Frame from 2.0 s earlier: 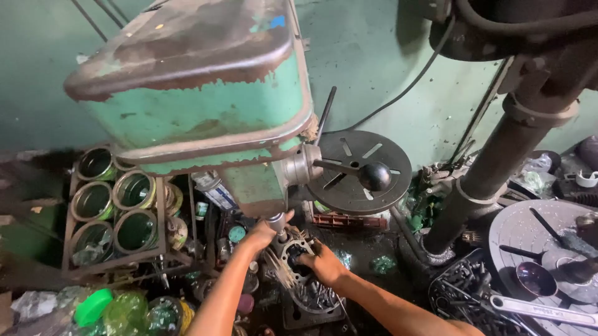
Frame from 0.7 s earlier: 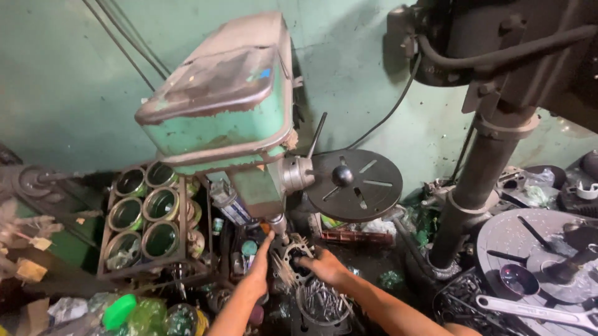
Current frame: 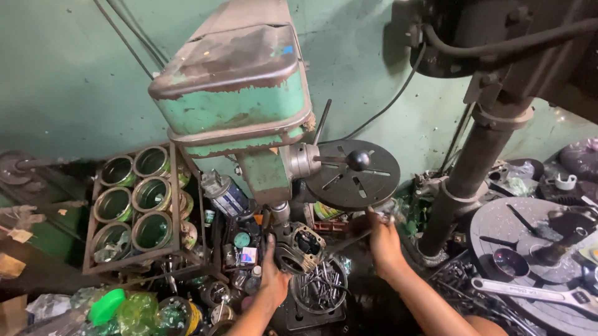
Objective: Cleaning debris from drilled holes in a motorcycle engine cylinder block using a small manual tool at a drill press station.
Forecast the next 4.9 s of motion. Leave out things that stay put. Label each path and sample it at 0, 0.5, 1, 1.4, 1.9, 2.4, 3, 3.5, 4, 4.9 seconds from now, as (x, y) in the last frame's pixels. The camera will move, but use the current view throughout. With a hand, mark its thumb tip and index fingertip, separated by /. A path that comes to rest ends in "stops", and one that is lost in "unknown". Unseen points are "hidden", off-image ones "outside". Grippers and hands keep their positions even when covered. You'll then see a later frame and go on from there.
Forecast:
finned metal engine cylinder block: (299, 248) (297, 252) (298, 249) (296, 250) (294, 250) (300, 251) (293, 248) (294, 253) (302, 257) (317, 265)
steel combination wrench: (353, 239) (335, 250) (290, 277) (323, 246) (322, 248) (266, 272) (293, 272) (256, 281) (324, 262) (338, 322)
left hand: (271, 237)/(274, 244) (267, 238)/(265, 245) (268, 237)/(273, 243) (266, 236)/(273, 239) (264, 236)/(265, 237) (266, 239)/(279, 236) (267, 235)/(280, 236) (269, 253)/(281, 250) unknown
right hand: (371, 209)/(369, 219) (348, 239)/(326, 244) (275, 299)/(274, 292) (340, 227)/(326, 254) (333, 233)/(319, 256) (244, 277)/(251, 279) (279, 273)/(279, 281) (251, 274)/(249, 270) (312, 266)/(311, 273) (336, 259)/(335, 272)

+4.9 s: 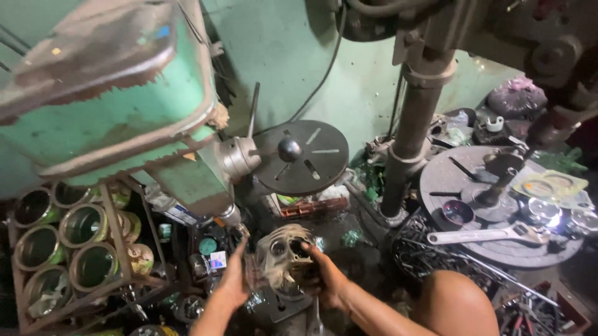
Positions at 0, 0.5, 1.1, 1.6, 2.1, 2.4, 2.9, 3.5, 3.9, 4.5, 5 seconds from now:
finned metal engine cylinder block: (285, 256) (276, 259) (263, 256) (259, 251) (259, 250) (260, 249) (259, 250) (258, 249) (257, 246) (258, 244) (255, 242)
steel combination wrench: (316, 306) (316, 302) (317, 296) (316, 293) (318, 292) (319, 294) (315, 292) (309, 244) (270, 281) (244, 278) (255, 273)
left hand: (247, 236)/(270, 253) (248, 253)/(267, 258) (235, 242)/(253, 247) (232, 236)/(251, 242) (229, 238)/(245, 244) (229, 238)/(248, 241) (229, 237)/(230, 247) (227, 236)/(244, 240) (228, 236)/(233, 254) (229, 235)/(239, 255) (230, 235)/(241, 246)
right hand: (303, 244)/(305, 258) (282, 265)/(288, 277) (268, 255)/(272, 251) (263, 250)/(268, 250) (264, 251)/(268, 245) (265, 250)/(278, 239) (263, 251)/(278, 236) (303, 219)/(291, 230) (261, 291)/(248, 285) (239, 289)/(233, 286) (249, 280)/(255, 280)

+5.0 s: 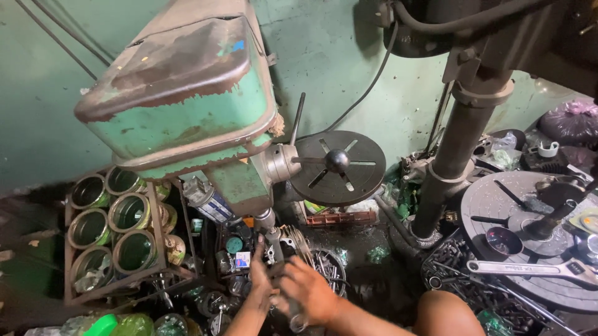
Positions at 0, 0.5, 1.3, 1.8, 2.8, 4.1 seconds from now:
steel combination wrench: (285, 278) (312, 220) (327, 238) (301, 264) (307, 249) (311, 251)
left hand: (261, 238)/(270, 250) (264, 237)/(275, 241) (259, 236)/(269, 238) (261, 236)/(273, 238) (259, 239)/(265, 240) (261, 237)/(259, 243)
right hand: (279, 285)/(284, 286) (337, 190)/(330, 207) (336, 223)/(334, 238) (301, 262)/(287, 269) (316, 236)/(297, 250) (312, 238)/(291, 258)

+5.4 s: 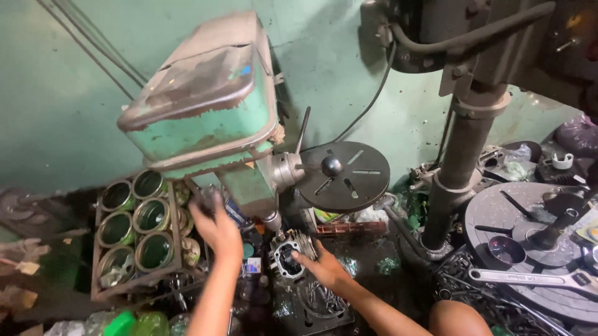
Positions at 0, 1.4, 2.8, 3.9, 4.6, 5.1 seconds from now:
left hand: (216, 197)/(204, 191) (296, 217)/(282, 218) (293, 223)/(286, 222) (291, 230)/(296, 225) stops
right hand: (292, 253)/(320, 240) (295, 247)/(315, 237) (300, 240)/(305, 236) (302, 240)/(312, 237) (302, 240)/(321, 240) (304, 241)/(311, 239)

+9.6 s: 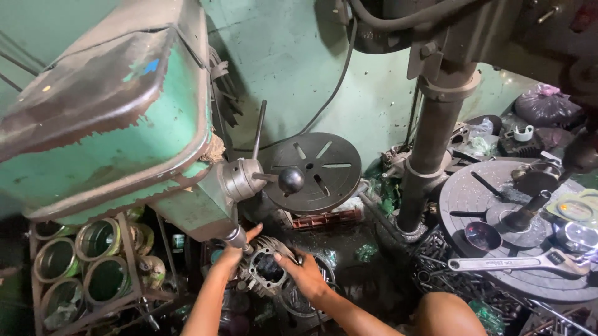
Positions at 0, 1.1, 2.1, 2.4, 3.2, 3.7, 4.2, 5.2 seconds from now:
left hand: (254, 229)/(262, 224) (254, 232)/(262, 225) (250, 239)/(258, 225) (231, 251)/(231, 248) (490, 258)/(482, 235) (491, 251)/(478, 241) (496, 253)/(484, 235) (235, 277)/(250, 273)
right hand: (276, 254)/(296, 248) (275, 255)/(295, 248) (275, 254)/(295, 250) (278, 257)/(278, 250) (289, 249)/(295, 249) (288, 248)/(296, 251) (283, 251)/(279, 249) (275, 251)/(293, 245)

